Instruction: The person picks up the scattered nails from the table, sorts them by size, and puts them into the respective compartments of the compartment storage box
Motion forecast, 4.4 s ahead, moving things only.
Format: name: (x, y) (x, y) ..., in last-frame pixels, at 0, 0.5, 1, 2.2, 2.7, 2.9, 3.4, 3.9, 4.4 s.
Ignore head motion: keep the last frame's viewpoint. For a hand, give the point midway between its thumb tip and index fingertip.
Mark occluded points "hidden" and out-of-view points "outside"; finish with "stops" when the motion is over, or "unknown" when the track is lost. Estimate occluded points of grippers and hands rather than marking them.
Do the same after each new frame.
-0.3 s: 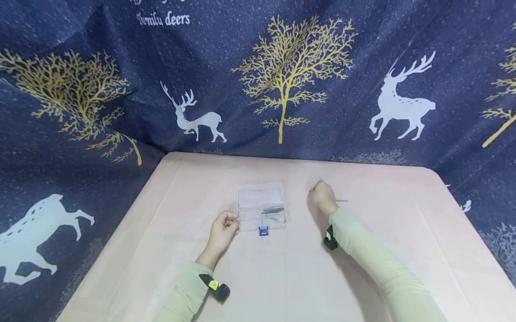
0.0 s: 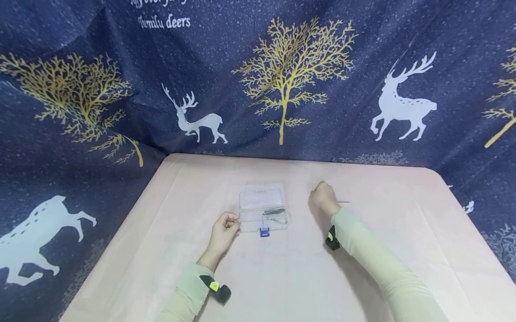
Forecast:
thin metal nail: hidden hidden (314, 191) (301, 201) (292, 206) (286, 208) (282, 211) hidden hidden
right hand: (315, 195) (314, 196) (315, 195) (297, 204) (290, 209) (288, 211) (288, 214) (308, 213) (332, 206)

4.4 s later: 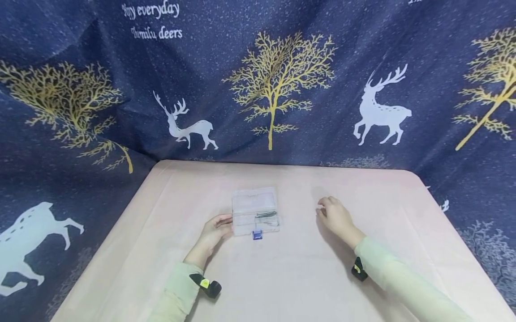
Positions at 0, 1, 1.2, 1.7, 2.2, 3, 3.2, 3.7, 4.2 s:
thin metal nail: (326, 205) (325, 209) (325, 209) (325, 213) (324, 216) (302, 211) (298, 211) (287, 209) (275, 209)
right hand: (319, 207) (330, 210) (331, 210) (331, 216) (328, 219) (306, 215) (302, 215) (291, 213) (280, 211)

